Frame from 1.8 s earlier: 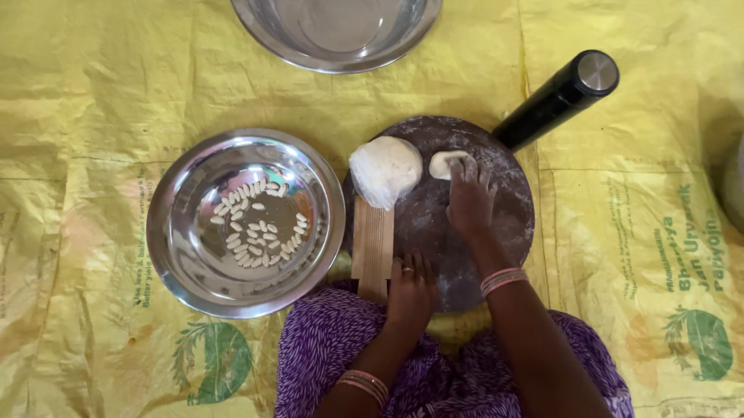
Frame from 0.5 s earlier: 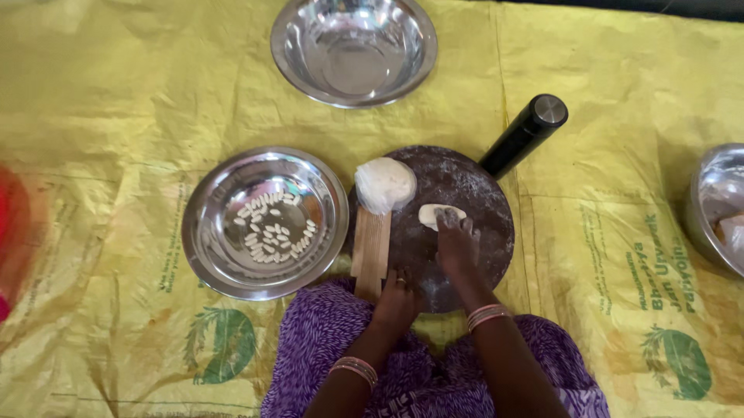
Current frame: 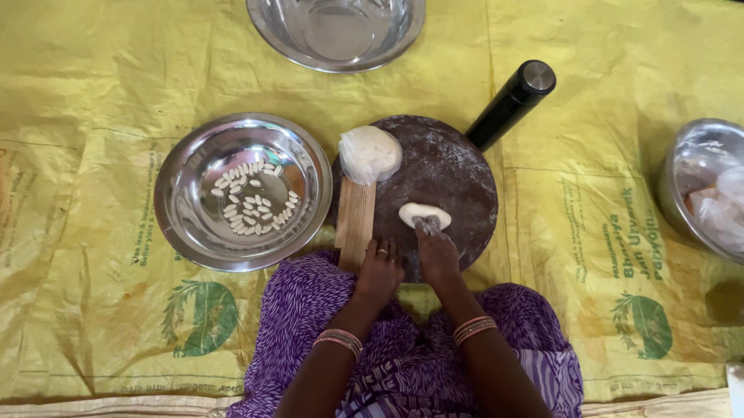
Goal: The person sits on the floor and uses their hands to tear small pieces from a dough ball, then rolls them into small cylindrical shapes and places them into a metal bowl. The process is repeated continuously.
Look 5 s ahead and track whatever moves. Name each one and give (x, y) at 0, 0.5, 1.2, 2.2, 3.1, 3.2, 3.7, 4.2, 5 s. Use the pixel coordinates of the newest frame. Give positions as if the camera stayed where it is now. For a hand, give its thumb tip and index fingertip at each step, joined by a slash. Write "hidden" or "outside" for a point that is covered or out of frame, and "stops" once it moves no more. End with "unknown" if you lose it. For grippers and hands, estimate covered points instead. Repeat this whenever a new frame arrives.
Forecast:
small lump of white dough: (424, 216) (423, 241) (415, 240) (414, 242) (404, 214) (407, 213) (413, 239) (402, 217) (417, 248)
left hand: (396, 266)/(395, 248) (397, 280)/(399, 258) (411, 283)/(426, 257) (407, 272)/(419, 246) (398, 273)/(392, 257) (400, 277)/(395, 265) (396, 281)/(392, 275) (401, 269)/(398, 251) (401, 282)/(400, 265)
right hand: (428, 245)/(419, 218) (446, 258)/(438, 241) (434, 249)/(440, 242) (437, 252)/(441, 234) (405, 215)/(415, 205) (414, 218)/(417, 204) (418, 258)/(420, 232) (404, 223)/(397, 212) (416, 256)/(410, 241)

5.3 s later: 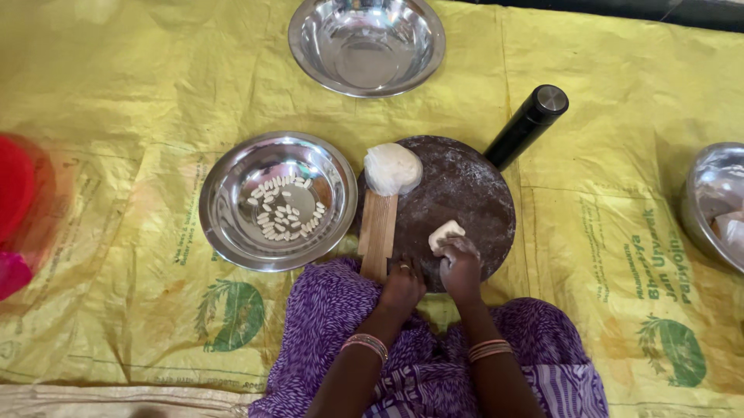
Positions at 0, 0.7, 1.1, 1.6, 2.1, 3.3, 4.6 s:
small lump of white dough: (445, 237) (415, 212) (422, 213) (411, 245) (437, 229) (432, 234) (419, 214)
right hand: (445, 255)/(436, 249) (414, 207)/(424, 196) (410, 204)/(429, 205) (404, 252)/(413, 229) (427, 224)/(450, 206) (420, 251)/(431, 232) (411, 211)/(423, 212)

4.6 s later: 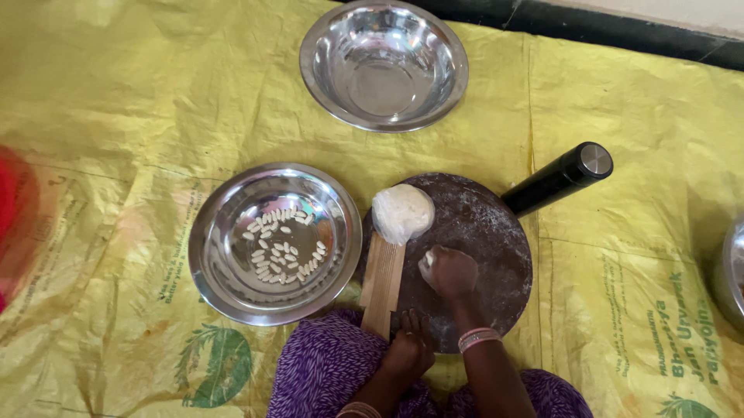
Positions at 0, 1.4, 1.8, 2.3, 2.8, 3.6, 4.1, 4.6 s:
small lump of white dough: (431, 262) (446, 277) (443, 273) (473, 279) (468, 267) (446, 231) (466, 274) (451, 259)
left hand: (422, 343)/(421, 322) (430, 340)/(428, 322) (436, 338)/(431, 319) (437, 301)/(434, 292) (445, 289)/(438, 267) (439, 300)/(433, 283) (438, 292)/(432, 279) (439, 291)/(432, 271)
right hand: (423, 259)/(435, 260) (435, 279)/(456, 252) (450, 278)/(445, 266) (461, 274)/(481, 277) (467, 264)/(484, 256) (440, 230)/(450, 225) (455, 293)/(460, 287) (436, 258)/(461, 242)

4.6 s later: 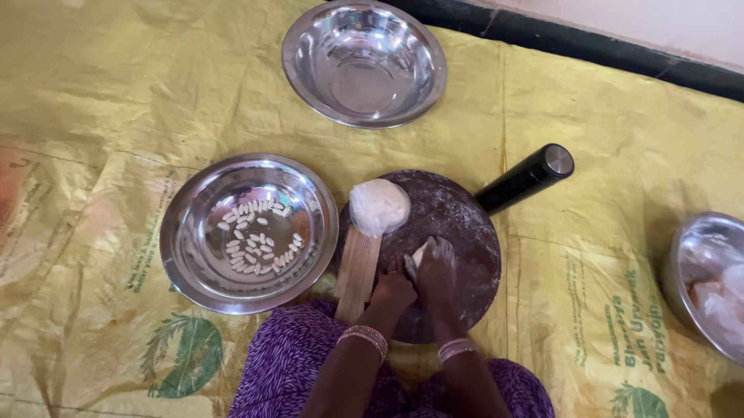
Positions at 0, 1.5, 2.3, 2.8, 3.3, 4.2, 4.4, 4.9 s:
small lump of white dough: (421, 254) (427, 299) (428, 297) (414, 303) (406, 305) (401, 311) (400, 304) (392, 298)
left hand: (409, 286)/(403, 267) (400, 314)/(402, 298) (398, 330)/(396, 315) (404, 349)/(409, 292) (415, 353)/(415, 297) (397, 312)/(398, 271) (362, 301)/(371, 278) (360, 293)/(364, 279)
right hand: (406, 253)/(431, 237) (408, 316)/(416, 291) (434, 303)/(437, 292) (413, 315)/(419, 299) (431, 311)/(432, 293) (420, 321)/(428, 303) (394, 314)/(404, 291) (386, 293)/(396, 285)

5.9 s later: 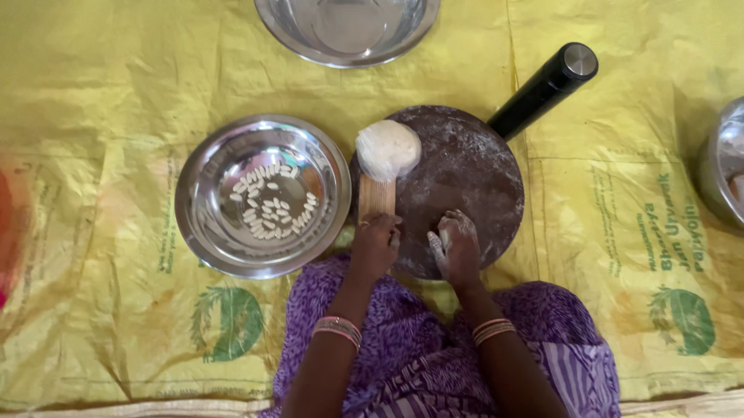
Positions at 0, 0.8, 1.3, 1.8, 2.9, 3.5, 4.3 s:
small lump of white dough: (445, 237) (451, 211) (442, 231) (418, 217) (414, 219) (437, 225) (431, 222)
left hand: (394, 234)/(398, 221) (398, 232)/(398, 220) (401, 231)/(400, 219) (394, 221)/(382, 196) (391, 220)/(384, 201) (392, 228)/(385, 210) (429, 253)/(438, 227)
right hand: (434, 235)/(444, 225) (439, 215)/(454, 203) (461, 214)/(467, 208) (402, 223)/(408, 217) (399, 226)/(401, 219) (437, 223)/(427, 212) (444, 236)/(447, 223)

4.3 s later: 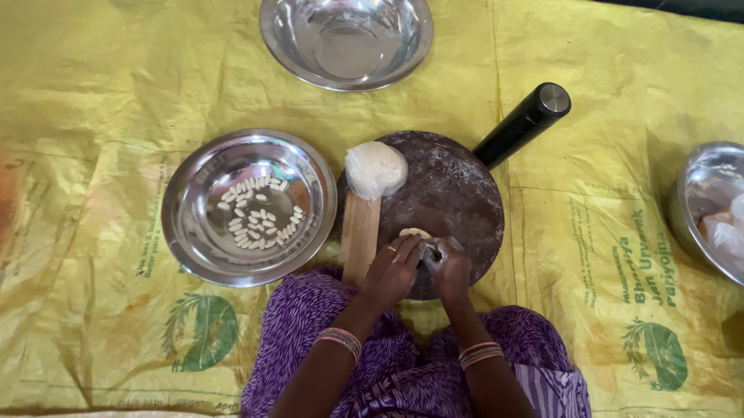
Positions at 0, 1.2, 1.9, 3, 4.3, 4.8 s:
tiny piece of dough: hidden (431, 258) (434, 273) (430, 277) (452, 263) (461, 256)
left hand: (410, 268)/(420, 242) (423, 252)/(430, 245) (432, 283)/(439, 269) (432, 281)/(435, 272) (425, 246)/(422, 241) (425, 251)/(424, 237)
right hand: (426, 252)/(430, 240) (438, 262)/(438, 257) (441, 277)/(439, 275) (444, 275)/(431, 275) (472, 261)/(449, 264) (486, 257)/(460, 255)

